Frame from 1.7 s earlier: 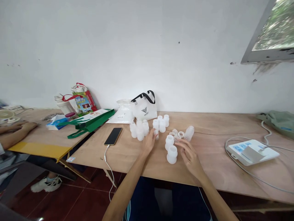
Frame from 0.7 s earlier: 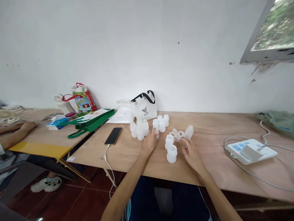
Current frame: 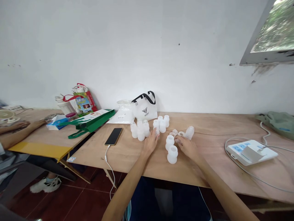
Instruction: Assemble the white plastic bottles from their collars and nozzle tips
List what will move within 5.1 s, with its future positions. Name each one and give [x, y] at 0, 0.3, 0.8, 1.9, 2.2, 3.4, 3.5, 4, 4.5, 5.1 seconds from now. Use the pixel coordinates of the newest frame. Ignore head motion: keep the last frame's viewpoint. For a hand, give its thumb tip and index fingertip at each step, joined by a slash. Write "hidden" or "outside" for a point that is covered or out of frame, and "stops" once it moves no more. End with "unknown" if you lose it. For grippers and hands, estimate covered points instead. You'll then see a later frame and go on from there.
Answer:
white plastic bottle: [172, 155] [172, 155] [172, 155] [172, 155] [174, 152] [177, 147] stops
white collar ring: hidden [182, 133] [158, 141] [162, 156] [163, 155] [165, 151] [166, 151] stops
white collar ring: hidden [183, 128] [161, 137] [161, 149] [162, 147] [164, 143] stops
clear dome cap: [191, 130] [191, 130] [191, 130] [191, 129] [191, 129] [199, 132] [195, 136] [187, 142] [186, 153] [186, 153]
clear dome cap: hidden hidden hidden hidden hidden [196, 132] [193, 136] [184, 141] stops
left hand: [158, 135]/[156, 128] [157, 136]/[154, 129] [162, 145]/[160, 136] [170, 166]/[164, 145] [176, 164]/[166, 137] [165, 155]/[163, 148] [164, 154]/[164, 150] [159, 144]/[158, 141] [158, 135]/[155, 130] [156, 132]/[154, 127]
right hand: [179, 141]/[175, 139] [182, 134]/[180, 132] [164, 142]/[157, 142] [186, 135]/[195, 124] [185, 135]/[193, 125] [192, 136]/[197, 131] [188, 139]/[193, 133] [183, 143]/[185, 139] [185, 153]/[189, 144] [190, 149]/[192, 143]

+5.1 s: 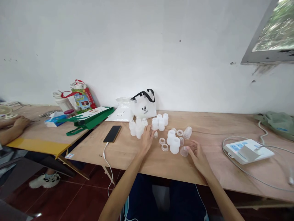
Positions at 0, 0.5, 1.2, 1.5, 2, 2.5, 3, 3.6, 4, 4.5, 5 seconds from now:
clear nozzle tip: [152, 130] [155, 143] [154, 142] [155, 142] [156, 146] [156, 147] [157, 147] hidden hidden hidden [155, 147]
left hand: [154, 130]/[153, 126] [156, 146]/[156, 140] [153, 143]/[156, 141] [153, 143]/[155, 139] [157, 148]/[156, 147] [157, 150]/[159, 147] [161, 148]/[162, 144] [165, 154]/[166, 151] [164, 151]/[161, 153] [164, 156]/[164, 154] [158, 147]/[156, 146]
right hand: [188, 147]/[190, 141] [189, 147]/[191, 141] [188, 147]/[189, 142] [189, 147]/[190, 142] [184, 151]/[188, 144] [186, 149]/[189, 143] [188, 147]/[189, 142] [187, 148]/[188, 143] [188, 148]/[188, 144] [179, 159]/[178, 161] [176, 157]/[175, 159]

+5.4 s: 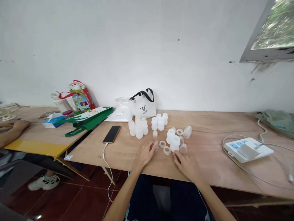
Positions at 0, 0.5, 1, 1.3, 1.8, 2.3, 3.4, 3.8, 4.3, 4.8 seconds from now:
clear nozzle tip: [157, 149] [157, 149] [157, 149] [157, 149] [157, 148] [156, 144] [163, 149] [162, 150] stops
left hand: [156, 144]/[156, 149] [151, 147]/[154, 147] [153, 147]/[155, 148] [153, 144]/[154, 144] [159, 151]/[160, 151] [154, 142]/[157, 141] [163, 147]/[164, 147] [163, 147]/[162, 150] [164, 150]/[165, 147] [164, 150]/[166, 149]
right hand: [176, 157]/[175, 157] [191, 147]/[190, 150] [189, 152]/[188, 153] [192, 148]/[192, 145] [167, 159]/[165, 152] [165, 157]/[164, 157] [168, 149]/[164, 147] [163, 151]/[161, 146] [164, 150]/[163, 145] [163, 152]/[164, 149]

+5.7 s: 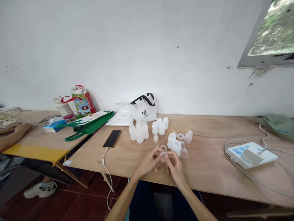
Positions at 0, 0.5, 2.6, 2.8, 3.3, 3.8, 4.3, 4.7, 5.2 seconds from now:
white plastic bottle: [176, 148] [176, 148] [176, 148] [176, 148] [176, 149] [180, 150] [173, 156] [173, 156] [175, 163]
white collar ring: [164, 157] [165, 158] [161, 155] [158, 151] [157, 144] [157, 143] [164, 150] [163, 151] [164, 152]
clear nozzle tip: [164, 159] [165, 160] [161, 155] [158, 151] [156, 143] [156, 141] [160, 148] stops
left hand: [165, 155]/[165, 155] [167, 155]/[167, 156] [163, 152]/[164, 152] [159, 148]/[159, 148] [155, 144]/[153, 136] [158, 146]/[157, 141] [164, 152]/[164, 148] [165, 151]/[162, 151] [165, 155]/[164, 151]

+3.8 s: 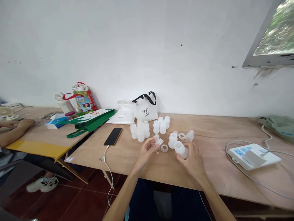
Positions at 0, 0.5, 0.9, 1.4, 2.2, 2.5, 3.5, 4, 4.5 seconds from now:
white plastic bottle: [181, 150] [175, 155] [174, 156] [177, 162] [175, 155] [174, 157] [173, 161] [175, 163] [190, 155]
white collar ring: [159, 142] [165, 149] [165, 150] [166, 151] [165, 148] [164, 149] [163, 155] [165, 153] [182, 148]
clear nozzle tip: [158, 140] [162, 147] [162, 148] [162, 148] [161, 145] [161, 147] [160, 152] [162, 150] [179, 145]
clear dome cap: [186, 152] [186, 152] [186, 152] [186, 152] [186, 152] [186, 152] [186, 152] [186, 152] [176, 150]
left hand: [159, 145]/[158, 140] [166, 151]/[165, 147] [166, 150]/[163, 150] [167, 154]/[166, 150] [161, 151]/[160, 137] [164, 153]/[160, 142] [165, 158]/[163, 147] [166, 158]/[165, 147] [164, 154]/[163, 147]
right hand: [177, 151]/[182, 147] [175, 156]/[172, 151] [175, 157]/[171, 152] [173, 158]/[169, 158] [170, 158]/[171, 152] [169, 160]/[170, 153] [167, 164]/[166, 157] [171, 161]/[168, 158] [186, 153]/[185, 151]

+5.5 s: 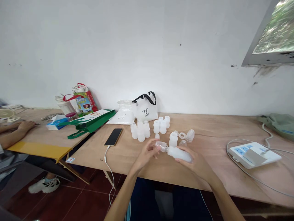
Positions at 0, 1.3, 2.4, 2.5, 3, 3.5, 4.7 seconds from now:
white plastic bottle: [180, 154] [165, 161] [137, 142] [142, 141] [135, 140] [134, 136] [134, 136]
white collar ring: [170, 150] [165, 150] [136, 133] [140, 133] [134, 131] stops
clear dome cap: [161, 146] [165, 147] [136, 130] [140, 130] [133, 128] stops
left hand: [161, 147]/[160, 141] [165, 151]/[161, 136] [140, 142]/[136, 134] [143, 142]/[140, 135] [136, 140]/[133, 134] [134, 138]/[132, 133] [164, 157]/[165, 156]
right hand: [177, 158]/[176, 149] [169, 169]/[164, 157] [187, 154]/[185, 154] [189, 154]/[188, 156] [191, 154]/[194, 160] [178, 159]/[178, 163] [173, 157]/[172, 157]

